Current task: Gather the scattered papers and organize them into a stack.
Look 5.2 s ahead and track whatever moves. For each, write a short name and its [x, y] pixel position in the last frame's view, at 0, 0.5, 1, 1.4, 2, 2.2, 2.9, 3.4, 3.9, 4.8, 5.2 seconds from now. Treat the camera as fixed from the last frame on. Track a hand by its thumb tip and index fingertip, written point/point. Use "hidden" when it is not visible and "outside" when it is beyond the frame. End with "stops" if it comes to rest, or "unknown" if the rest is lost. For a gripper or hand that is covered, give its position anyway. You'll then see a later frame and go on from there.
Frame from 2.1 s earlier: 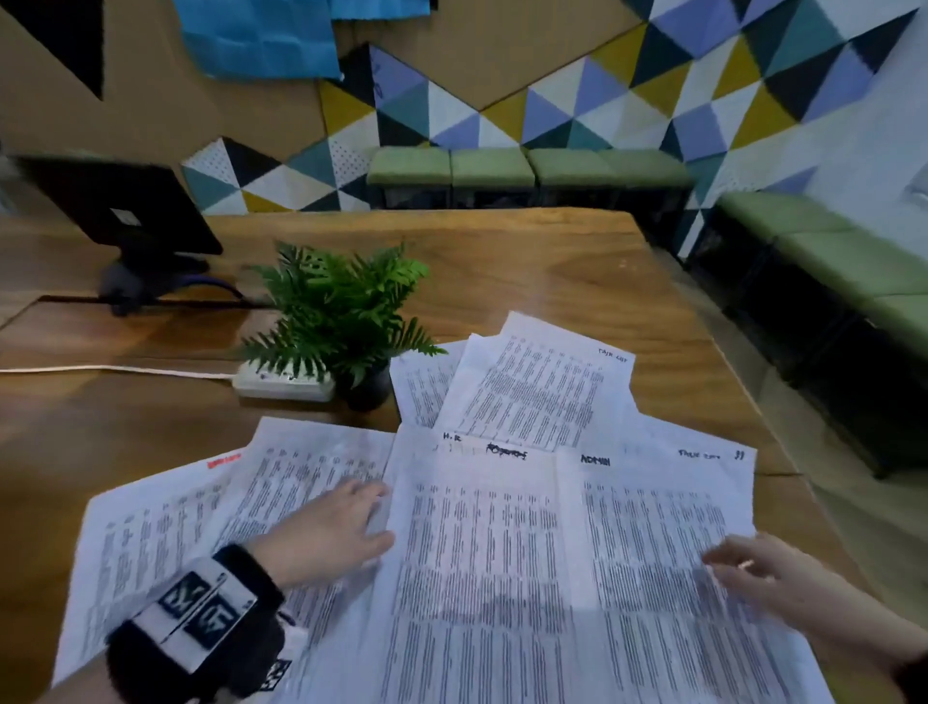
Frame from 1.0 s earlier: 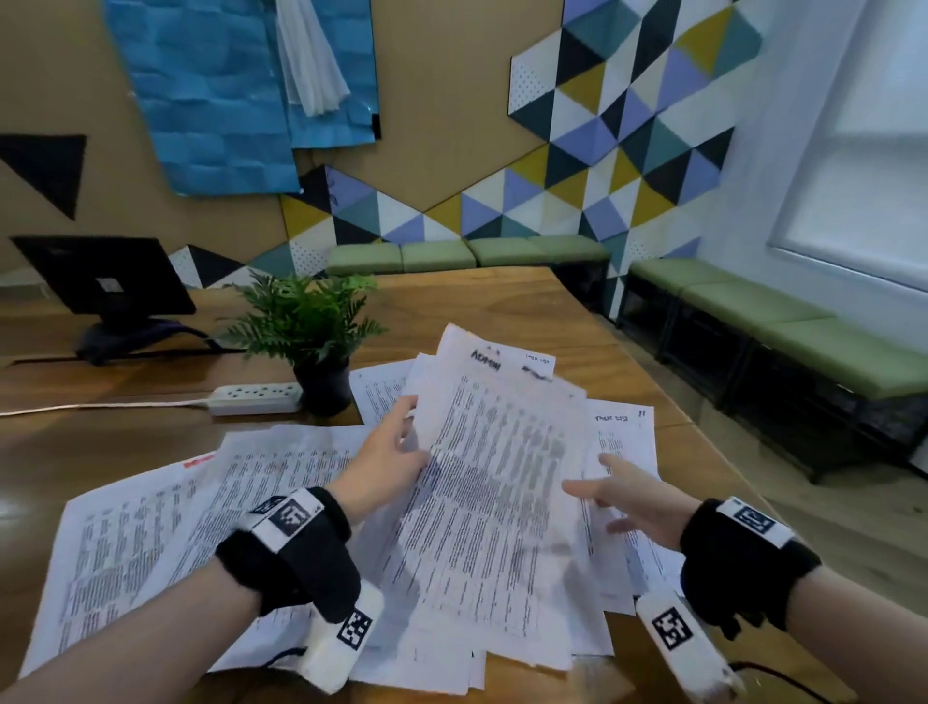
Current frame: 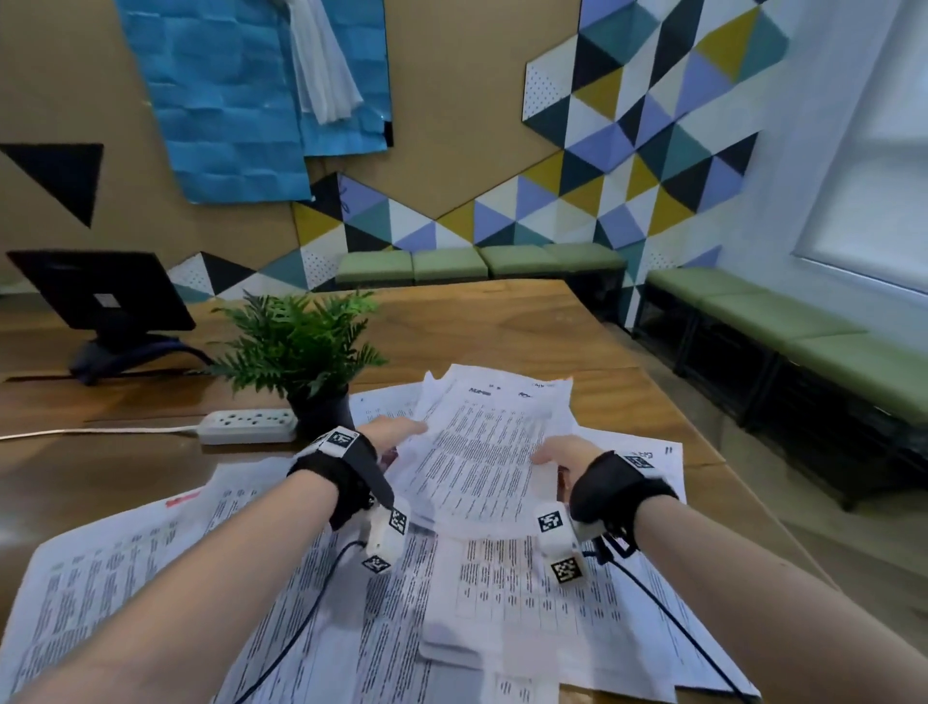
stack of printed papers with ADMIN sheet on top: [483, 453] [560, 489] [555, 536] [463, 457] [533, 454] [604, 456] [603, 517] [593, 500] [669, 445] [502, 559] [467, 563]
printed sheet headed Task List: [386, 405] [386, 405] [386, 405] [386, 405] [386, 405] [386, 405] [427, 420] [494, 340] [450, 384] hidden hidden
left hand: [432, 434]/[410, 438] [463, 437]/[460, 457] [474, 530]/[467, 482] [399, 476]/[397, 454] [457, 461]/[450, 480] [426, 462]/[411, 451] [413, 469]/[384, 459] [436, 332]/[436, 329] [372, 343]/[376, 353] [369, 487]/[413, 529] [384, 566]/[392, 514]
right hand: [537, 462]/[541, 464] [643, 521]/[635, 517] [628, 564]/[616, 544] [659, 501]/[646, 503] [607, 474]/[604, 448] [676, 509]/[663, 489] [683, 591]/[690, 576] [642, 551]/[664, 540] [720, 495]/[720, 466] [560, 594]/[558, 553] [533, 534]/[546, 527]

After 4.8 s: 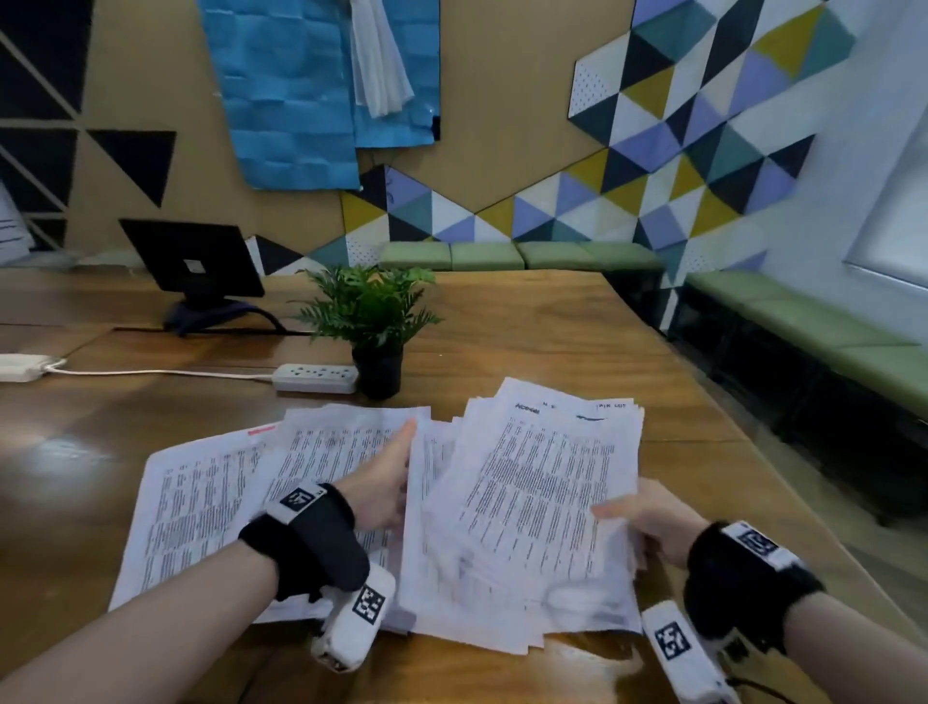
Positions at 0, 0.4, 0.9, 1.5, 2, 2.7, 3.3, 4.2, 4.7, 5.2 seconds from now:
stack of printed papers with ADMIN sheet on top: [536, 491] [506, 492] [351, 515] [354, 510] [416, 508] [465, 499] [395, 505] [342, 439] [519, 514] [499, 500]
printed sheet headed Task List 11: [532, 476] [532, 476] [532, 476] [532, 476] [532, 476] [532, 476] [532, 476] [507, 516] hidden hidden
left hand: [427, 420]/[460, 461] [438, 482]/[444, 446] [259, 508]/[275, 501] [282, 512]/[289, 492] [329, 505]/[341, 450] [311, 478]/[275, 449] [338, 487]/[316, 467] [278, 500]/[285, 467] [449, 471]/[422, 462] [403, 483]/[407, 470]
right hand: [586, 520]/[585, 495] [564, 473]/[575, 472] [479, 485]/[486, 485] [411, 491]/[426, 485] [464, 515]/[480, 491] [520, 506]/[517, 494] [445, 497]/[457, 486] [574, 530]/[551, 488] [584, 492]/[584, 496] [565, 506]/[544, 462]

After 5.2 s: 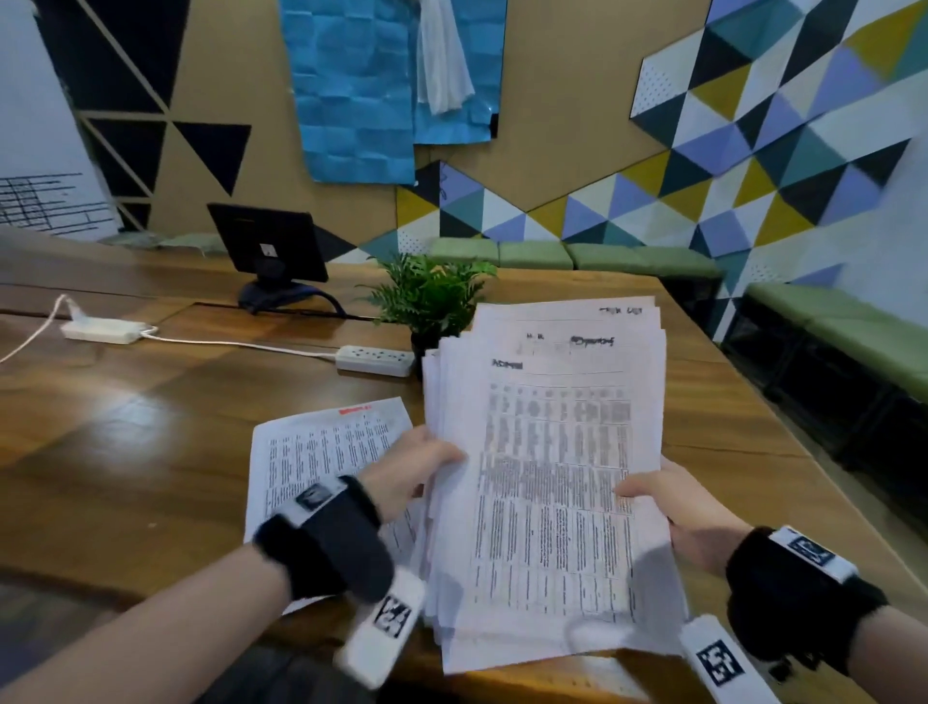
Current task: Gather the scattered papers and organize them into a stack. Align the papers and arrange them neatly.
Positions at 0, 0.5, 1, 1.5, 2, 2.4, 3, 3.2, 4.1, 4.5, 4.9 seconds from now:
stack of printed papers with ADMIN sheet on top: [551, 486] [365, 518] [504, 529] [597, 330] [585, 382] [587, 384] [589, 384] [618, 370] [590, 423] [583, 428] [580, 433]
left hand: [461, 460]/[464, 449] [291, 503]/[273, 495] [436, 485]/[448, 462] [521, 346]/[518, 308] [517, 357]/[508, 327] [520, 361]/[502, 330] [515, 371]/[527, 345] [540, 331]/[552, 321] [512, 373]/[483, 285] [509, 368]/[519, 327] [500, 369]/[516, 333]
right hand: [616, 499]/[596, 455] [422, 474]/[444, 467] [571, 500]/[560, 475] [649, 357]/[647, 325] [663, 351]/[665, 319] [682, 316]/[746, 254] [665, 307]/[692, 197] [669, 297]/[657, 234] [703, 398]/[756, 339] [697, 389]/[687, 357] [700, 376]/[677, 343]

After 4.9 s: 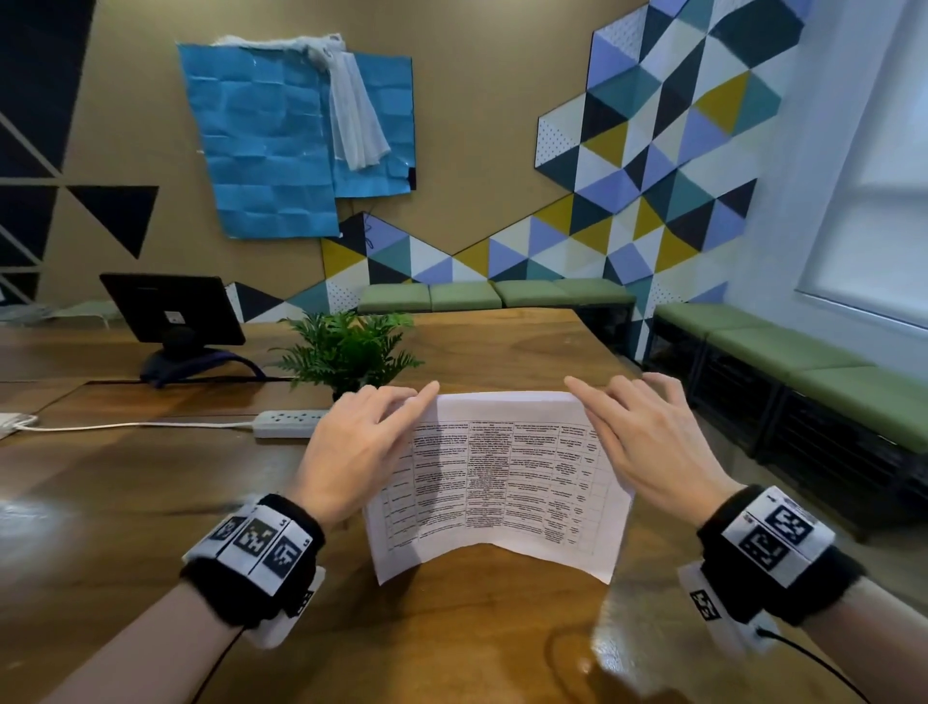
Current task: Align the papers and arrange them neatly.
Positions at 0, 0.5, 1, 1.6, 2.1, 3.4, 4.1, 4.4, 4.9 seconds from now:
stack of printed papers with ADMIN sheet on top: [496, 479] [516, 473] [509, 442] [506, 441] [506, 441] [501, 440] [500, 440] [502, 454] [522, 537]
left hand: [411, 425]/[426, 387] [539, 414]/[551, 384] [442, 382]/[448, 358] [442, 426]/[417, 377] [440, 381]/[389, 320] [426, 431]/[428, 430] [427, 441]/[436, 431] [431, 446]/[439, 437] [454, 508]/[436, 508]
right hand: [595, 409]/[573, 380] [621, 428]/[630, 365] [579, 441]/[565, 414] [563, 391]/[607, 332] [593, 345]/[595, 299] [569, 438]/[563, 429] [586, 464]/[583, 472] [592, 456]/[584, 448] [615, 542]/[603, 561]

